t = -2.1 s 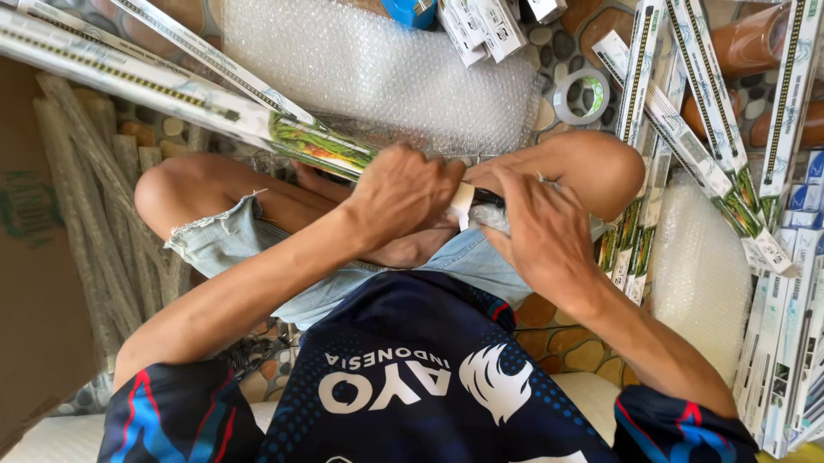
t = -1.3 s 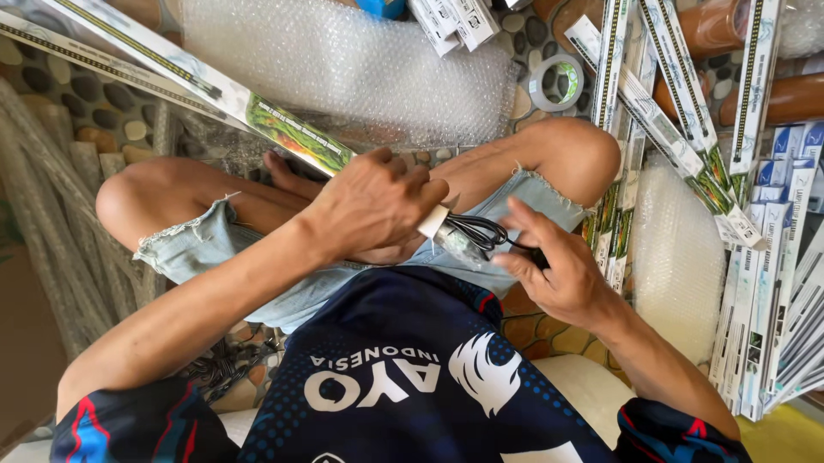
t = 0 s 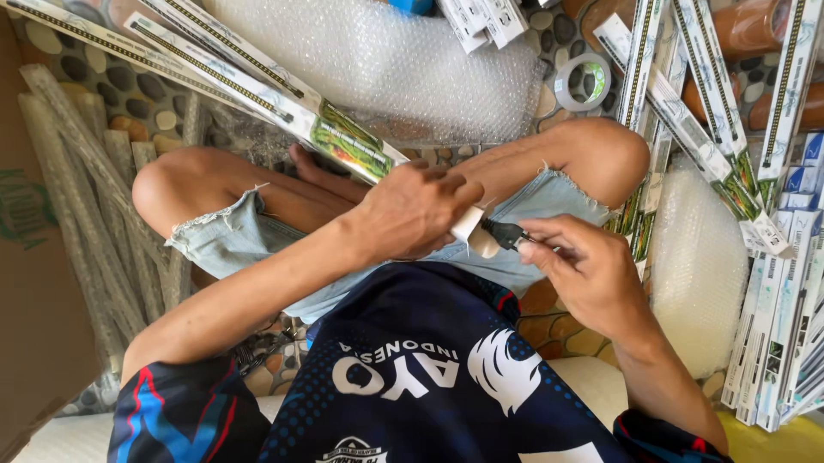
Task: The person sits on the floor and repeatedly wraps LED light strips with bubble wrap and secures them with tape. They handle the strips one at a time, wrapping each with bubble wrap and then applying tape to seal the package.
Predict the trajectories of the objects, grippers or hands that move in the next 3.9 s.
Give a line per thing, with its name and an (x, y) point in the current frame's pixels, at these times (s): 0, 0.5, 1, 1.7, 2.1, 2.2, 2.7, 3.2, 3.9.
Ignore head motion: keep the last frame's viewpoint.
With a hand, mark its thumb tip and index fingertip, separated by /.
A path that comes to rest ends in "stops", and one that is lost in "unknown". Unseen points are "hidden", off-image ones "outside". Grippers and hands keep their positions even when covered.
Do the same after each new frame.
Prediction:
long printed LED lamp box: (291, 120) (292, 127) (292, 116) (275, 126) (266, 126) (270, 132) (326, 97) hidden hidden
long printed LED lamp box: (270, 72) (270, 72) (270, 72) (270, 72) (270, 72) (270, 72) (270, 72) (278, 77) (251, 125)
left hand: (452, 235)/(459, 204) (461, 250)/(466, 222) (486, 257)/(470, 202) (468, 303)/(453, 224) (458, 312)/(445, 224) (460, 317)/(445, 234) (493, 305)/(483, 287) (394, 193)/(421, 163) (136, 239)/(111, 233)
right hand: (523, 248)/(519, 223) (490, 231)/(503, 273) (501, 219)/(502, 194) (458, 263)/(463, 246) (455, 260)/(459, 247) (456, 255)/(465, 222) (432, 217)/(403, 201) (649, 22)/(648, 18) (405, 204)/(414, 164)

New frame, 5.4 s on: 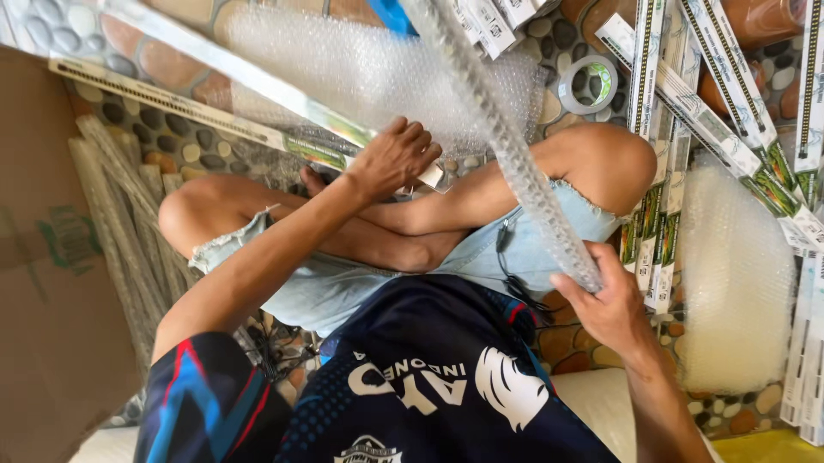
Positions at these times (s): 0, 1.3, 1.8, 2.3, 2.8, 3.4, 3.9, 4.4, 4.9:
long printed LED lamp box: (270, 87) (212, 11) (315, 115) (193, 58) (239, 90) (206, 140) (226, 109) (244, 121) (247, 107)
bubble-wrapped LED light with cord: (502, 135) (545, 162) (532, 220) (460, 143) (511, 216) (487, 216) (499, 214) (494, 229) (494, 227)
left hand: (423, 165)/(428, 154) outside (445, 242)/(513, 191) (403, 142)/(428, 99) (436, 214)/(454, 190) (428, 207)/(427, 187) (449, 173)/(449, 167) (454, 201)/(456, 193) (445, 186)/(451, 177)
right hand: (568, 278)/(583, 255) (638, 351)/(635, 312) (582, 256)/(562, 214) (554, 232)/(551, 246) (603, 190)/(599, 177) (517, 221)/(519, 217) (483, 239)/(511, 199) (482, 225)/(504, 220) (494, 254)/(497, 201)

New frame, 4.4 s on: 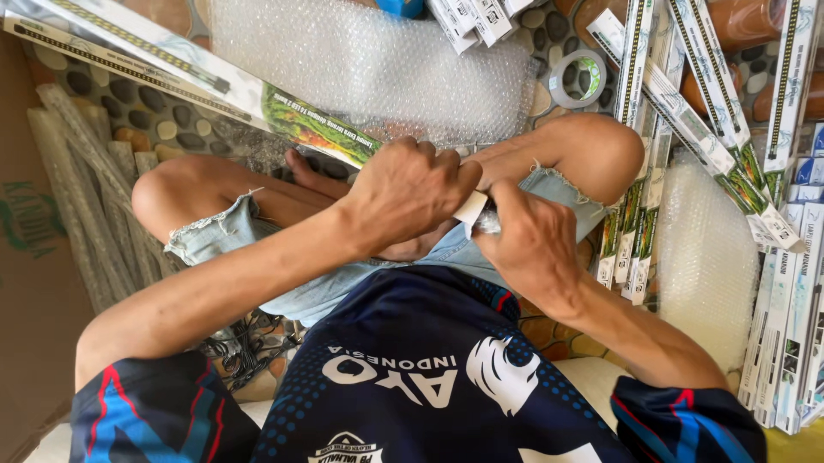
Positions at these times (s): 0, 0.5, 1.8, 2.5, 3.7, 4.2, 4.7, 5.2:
long printed LED lamp box: (238, 93) (251, 77) (291, 89) (298, 127) (277, 121) (362, 81) hidden hidden
bubble-wrapped LED light with cord: (487, 220) (489, 217) (495, 204) hidden hidden hidden hidden hidden
bubble-wrapped LED light with cord: hidden (99, 191) (99, 191) (99, 191) (99, 191) (99, 191) (124, 206) (13, 245)
left hand: (447, 192)/(449, 183) (439, 175)/(445, 167) (448, 174)/(452, 172) (450, 234)/(443, 221) (471, 267)/(432, 224) (492, 299)/(520, 274) (196, 256)/(170, 273) (81, 297)/(80, 234)
right hand: (474, 216)/(497, 212) (489, 244)/(492, 191) (500, 212)/(501, 192) (474, 189)/(480, 198) (453, 242)/(465, 215) (430, 181)/(420, 159) outside (292, 296)/(275, 238)

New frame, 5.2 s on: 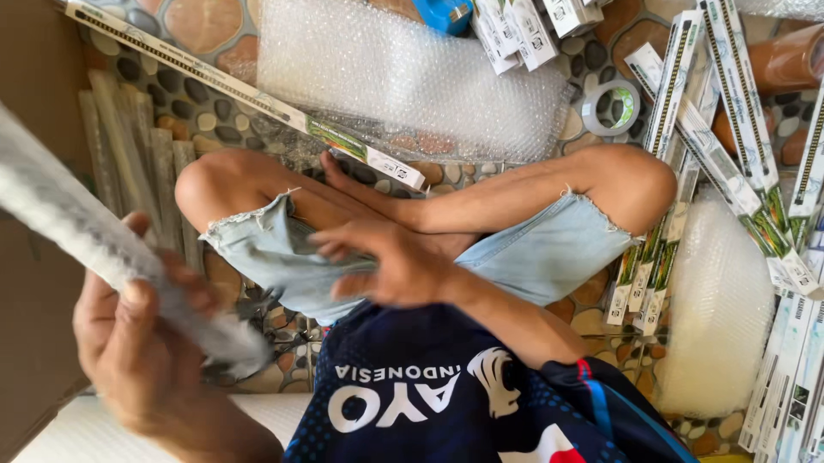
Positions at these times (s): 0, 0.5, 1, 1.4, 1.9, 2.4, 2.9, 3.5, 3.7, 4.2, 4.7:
long printed LED lamp box: (264, 103) (265, 101) (256, 66) (245, 18) outside (255, 43) outside (210, 40) (241, 80) (220, 96) (256, 138)
bubble-wrapped LED light with cord: (90, 231) (572, 129) (597, 116) (602, 107) (548, 127) (573, 210) (533, 173) (587, 217) (583, 245) (525, 233) (550, 256)
left hand: (140, 284)/(138, 222) (398, 176)/(417, 156) (397, 68)/(426, 70) (411, 27)/outside outside (468, 139)/(519, 163) (426, 159)/(447, 111) (437, 177)/(446, 154) (487, 248)/(483, 193) (467, 214)/(461, 180) (477, 233)/(474, 224)
right hand: (329, 297)/(316, 238) (551, 263)/(564, 251) (648, 287)/(637, 249) (693, 312)/(688, 281) (660, 311)/(656, 279) (714, 288)/(684, 260) (574, 233)/(590, 218) (736, 255)/(689, 231) (542, 241)/(546, 204) (543, 226)/(536, 215) (542, 229)/(524, 192)

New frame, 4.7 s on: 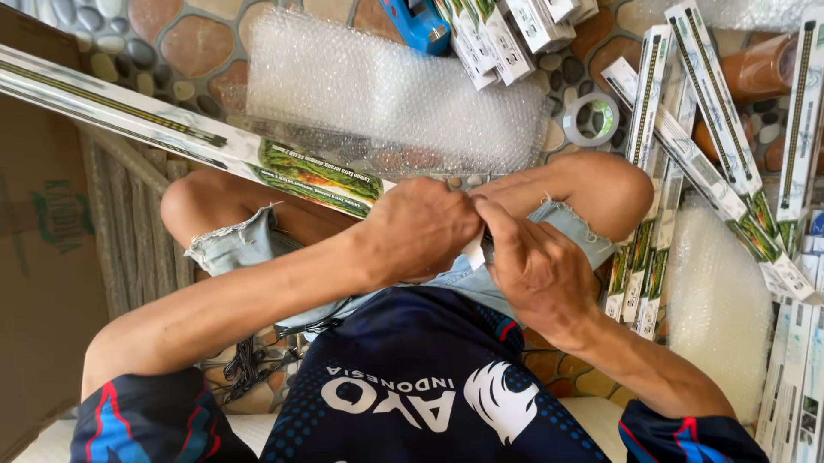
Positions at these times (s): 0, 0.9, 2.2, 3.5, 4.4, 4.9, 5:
long printed LED lamp box: (232, 152) (274, 145) (304, 163) (292, 172) (281, 184) (290, 181) (302, 189)
bubble-wrapped LED light with cord: (487, 244) (468, 251) hidden hidden hidden hidden hidden
left hand: (450, 240)/(447, 231) (440, 228)/(444, 219) (451, 242)/(466, 229) (462, 259)/(459, 227) (460, 304)/(439, 260) (448, 293)/(436, 270) (466, 316)/(450, 287)
right hand: (508, 233)/(486, 196) (474, 280)/(471, 225) (456, 243)/(459, 192) (472, 234)/(483, 236) (455, 284)/(450, 270) (437, 291)/(450, 236) (447, 316)/(432, 250)

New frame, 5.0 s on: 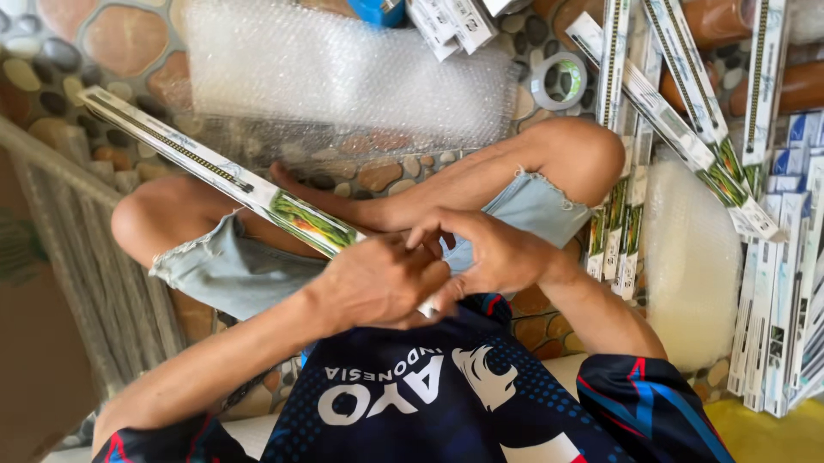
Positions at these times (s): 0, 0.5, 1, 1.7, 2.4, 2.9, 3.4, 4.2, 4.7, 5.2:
long printed LED lamp box: (260, 197) outside hidden hidden hidden hidden hidden hidden hidden hidden
long printed LED lamp box: hidden hidden (595, 87) (291, 145) (286, 158) (267, 139) (216, 35) (166, 56) (219, 129) (142, 55)
bubble-wrapped LED light with cord: (80, 180) (80, 180) (80, 180) outside (573, 135) (659, 153) (616, 101) (521, 185) (473, 213) (488, 159)
left hand: (449, 305)/(430, 278) (541, 76)/(537, 61) (96, 248)/(88, 256) (22, 323)/(11, 327) (441, 250)/(455, 190) (429, 204)/(438, 195) (445, 79)/(433, 13) (356, 62)/(366, 43) (437, 238)/(445, 181) (377, 138)/(392, 103)
right hand: (429, 310)/(406, 244) (556, 247)/(594, 228) (583, 233)/(612, 234) (353, 166)/(349, 189) (529, 258)/(529, 225) (642, 290)/(664, 268) (657, 299)/(668, 273) (654, 310)/(644, 278) (501, 243)/(497, 192) (528, 258)/(552, 221)

